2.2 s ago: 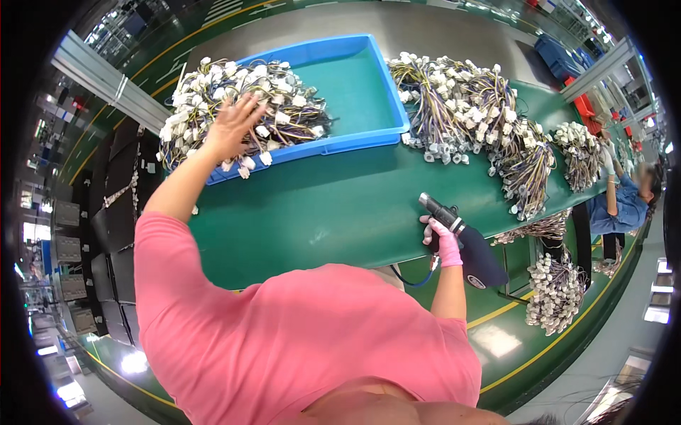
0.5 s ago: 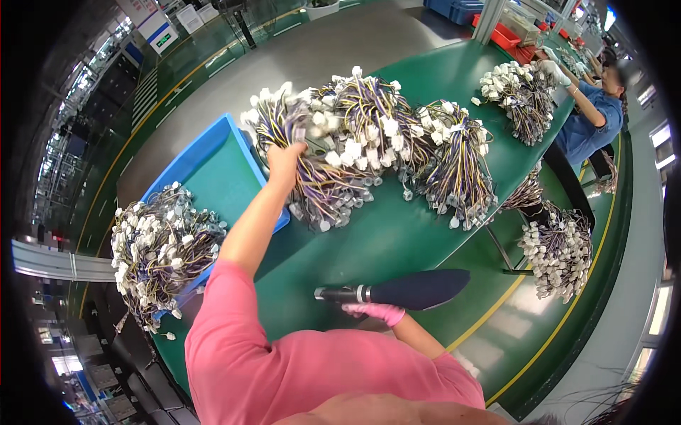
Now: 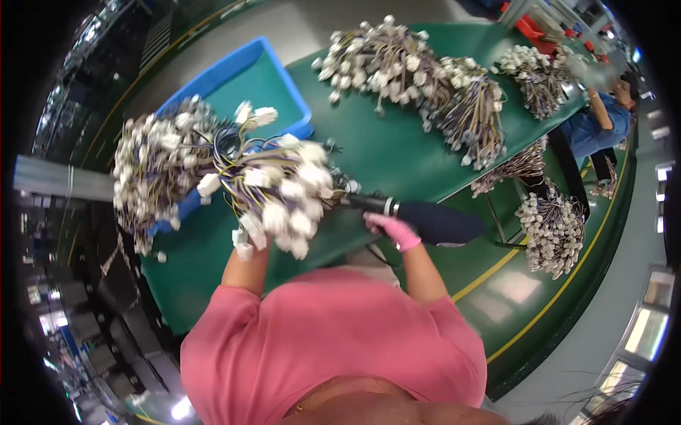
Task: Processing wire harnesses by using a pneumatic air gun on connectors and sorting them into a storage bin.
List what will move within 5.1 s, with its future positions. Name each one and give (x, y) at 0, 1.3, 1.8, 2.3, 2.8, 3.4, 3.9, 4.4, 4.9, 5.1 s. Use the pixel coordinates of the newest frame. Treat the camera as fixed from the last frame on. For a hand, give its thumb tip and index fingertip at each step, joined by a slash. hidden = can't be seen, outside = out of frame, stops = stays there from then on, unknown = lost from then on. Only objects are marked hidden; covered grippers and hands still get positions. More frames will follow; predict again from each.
pneumatic vacuum gun with dark bag: (413, 215) (366, 226) (363, 209) (364, 184) (364, 171) (343, 168) (324, 158) (335, 164) (392, 195) (396, 196)
wire harness bundle with white connectors: (279, 186) (249, 240) (244, 241) (248, 238) (252, 242) (249, 250) (260, 246) (245, 256) (257, 251) (256, 249)
left hand: (266, 152)/(276, 156) (302, 262)/(297, 242) (302, 229)/(289, 207) (301, 231)/(291, 214) (295, 206)/(281, 199) (263, 217)/(258, 204) (273, 202)/(262, 188) (266, 256)/(251, 219) (247, 268)/(243, 249) (242, 269)/(239, 252)
right hand: (365, 213)/(366, 220) (325, 245)/(332, 248) (325, 230)/(330, 232) (322, 203)/(328, 208) (318, 186)/(325, 192) (298, 185)/(310, 194) (293, 187)/(304, 195) (309, 190)/(314, 198) (353, 191)/(349, 200) (355, 190)/(349, 199)

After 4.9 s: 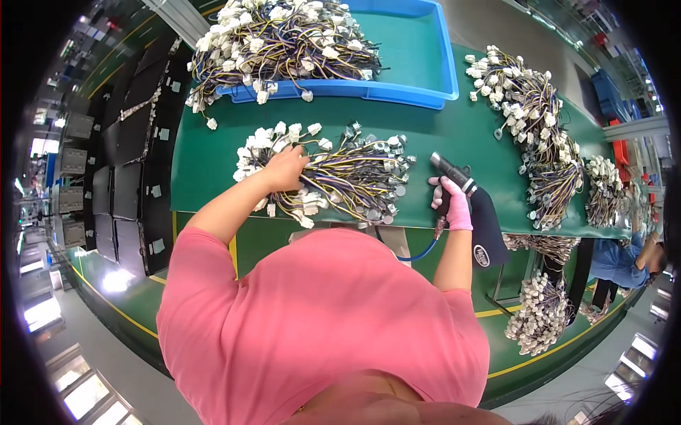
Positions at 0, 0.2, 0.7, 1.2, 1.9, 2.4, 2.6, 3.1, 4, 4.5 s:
pneumatic vacuum gun with dark bag: (476, 202) (478, 204) (475, 205) (474, 207) (470, 203) (490, 194) (500, 196) stops
wire harness bundle with white connectors: (321, 173) (322, 170) (342, 26) outside (334, 10) (341, 8) stops
wire harness bundle with white connectors: (553, 178) (553, 178) (553, 178) (553, 178) (553, 178) (553, 178) (554, 175) (546, 172) (390, 160) (355, 156)
left hand: (299, 184)/(306, 163) (295, 182)/(302, 164) outside outside (319, 7)/outside (448, 127)/(460, 117) (439, 127)/(446, 118) (413, 115)/(417, 116) (371, 125)/(381, 103) (339, 155)/(361, 132)
right hand: (444, 177)/(434, 182) (446, 178)/(434, 181) (444, 179)/(432, 183) (442, 186)/(432, 186) (441, 179)/(430, 181) (465, 180)/(464, 184) (558, 183)/(563, 184) (573, 165)/(571, 169) (373, 161)/(374, 146) (458, 198)/(474, 199)

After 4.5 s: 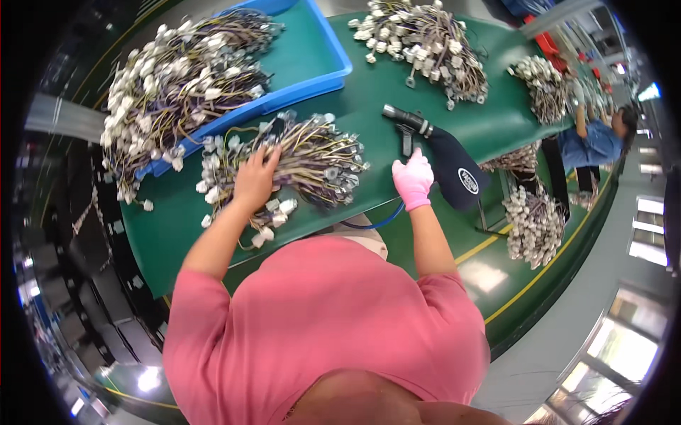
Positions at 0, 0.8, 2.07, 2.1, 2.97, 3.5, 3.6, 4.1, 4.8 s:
pneumatic vacuum gun with dark bag: (438, 142) (395, 192) (422, 168) (428, 168) (403, 151) (390, 126) (381, 126) (377, 114) (435, 145)
wire harness bundle with white connectors: (285, 168) (277, 166) (273, 168) (274, 168) (274, 172) (276, 179) stops
left hand: (268, 176)/(277, 146) (322, 203)/(328, 178) (335, 182)/(324, 165) (333, 181)/(322, 167) (323, 160)/(311, 150) (299, 141)/(286, 128) (308, 149)/(300, 137) (315, 132)/(307, 119) (250, 207)/(250, 169)
right hand: (400, 161)/(416, 155) (352, 223)/(365, 218) (378, 176)/(380, 187) (383, 171)/(383, 183) (365, 163)/(368, 172) (343, 145)/(351, 153) (341, 149)/(351, 158) (340, 134)/(347, 143) (392, 152)/(388, 161)

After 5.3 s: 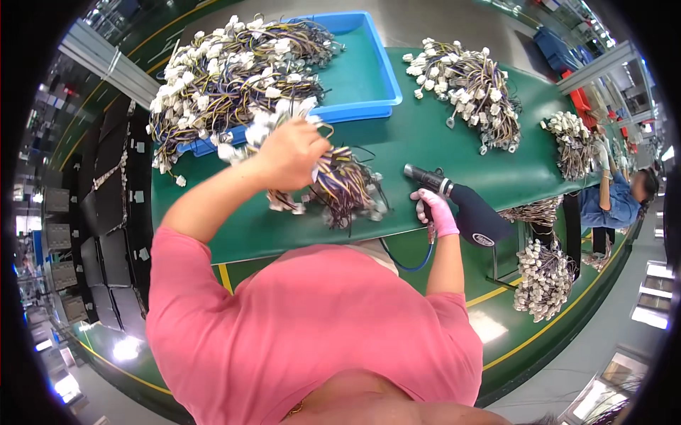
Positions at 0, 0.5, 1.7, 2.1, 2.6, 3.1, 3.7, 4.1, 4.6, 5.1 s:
pneumatic vacuum gun with dark bag: (458, 198) (458, 197) (459, 199) (460, 196) (457, 196) (458, 198) (447, 199) (439, 207) (442, 207) (465, 230)
wire harness bundle with white connectors: (309, 165) (315, 16) (285, 50) stops
wire harness bundle with white connectors: (470, 93) (470, 93) (470, 93) (470, 93) (470, 93) (470, 93) (470, 93) (476, 103) (489, 113) (413, 167)
wire harness bundle with white connectors: hidden hidden hidden hidden hidden hidden (481, 63) (481, 63) (484, 71) (448, 97)
left hand: (308, 165)/(321, 150) outside (239, 67)/(226, 38) (251, 125)/(253, 126) (208, 77)/(206, 84) (204, 31)/(204, 29) (398, 35)/(409, 21) (472, 93)/(479, 82) (477, 109)/(492, 104) (377, 189)/(389, 165)
right hand: (421, 191)/(417, 198) (422, 190)/(417, 197) (425, 192)/(418, 200) (426, 190)/(417, 198) (423, 192)/(416, 200) (424, 194)/(417, 202) (412, 197)/(407, 205) (404, 202)/(406, 213) (412, 202)/(404, 207) (431, 232)/(433, 237)

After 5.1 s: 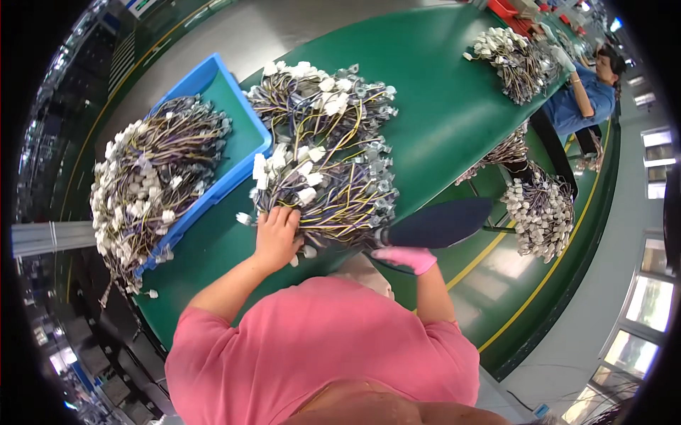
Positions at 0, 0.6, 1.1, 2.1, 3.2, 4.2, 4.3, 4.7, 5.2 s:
pneumatic vacuum gun with dark bag: (413, 229) (443, 231) (447, 231) (459, 224) (436, 222) (373, 222) (374, 216) (420, 225) (413, 217)
wire harness bundle with white connectors: (325, 193) (329, 191) (320, 193) (319, 195) (316, 198) (283, 232) (279, 232) (291, 234) (291, 234)
left hand: (297, 238)/(294, 212) (314, 169)/(304, 151) (250, 189)/(233, 165) (292, 198)/(281, 178) (326, 175)/(337, 168) (271, 226)/(265, 210) (269, 225)/(259, 210) (318, 151)/(314, 153) (310, 152)/(319, 153)
right hand: (374, 250)/(381, 252) (403, 241)/(404, 243) (404, 241)/(408, 244) (415, 213)/(410, 216) (391, 210)/(389, 218) (324, 219)/(325, 225) (329, 216)/(330, 223) (379, 206)/(373, 218) (372, 202)/(367, 215)

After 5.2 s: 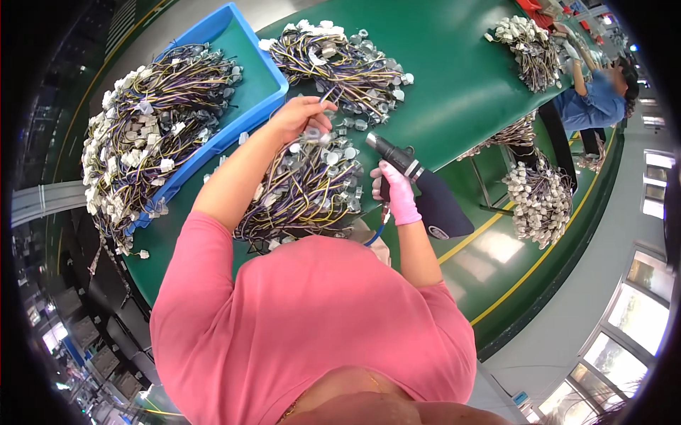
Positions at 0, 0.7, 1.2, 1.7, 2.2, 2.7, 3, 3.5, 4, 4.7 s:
pneumatic vacuum gun with dark bag: (424, 182) (435, 180) (394, 158) (346, 103) (354, 125) (435, 128) (429, 137) (416, 141) (423, 185) (418, 192)
wire harness bundle with white connectors: (298, 189) (285, 185) (285, 185) (290, 188) (287, 190) (292, 187) (291, 186) (285, 187) (284, 186) (284, 169)
left hand: (325, 105)/(333, 108) (276, 227)/(270, 182) (262, 168)/(248, 158) (289, 153)/(279, 149) (302, 167)/(287, 137) (310, 156)/(307, 135) (328, 151)/(320, 131) (334, 155)/(331, 124) (341, 207)/(350, 172) (330, 184)/(337, 152)
right hand: (384, 163)/(376, 175) (376, 191)/(382, 198) (333, 172)/(340, 180) (308, 144)/(323, 148) (320, 168)/(337, 174) (382, 137)/(387, 153) (375, 141)/(379, 147) (370, 151)/(377, 162) (375, 204)/(384, 205) (369, 198)/(378, 204)

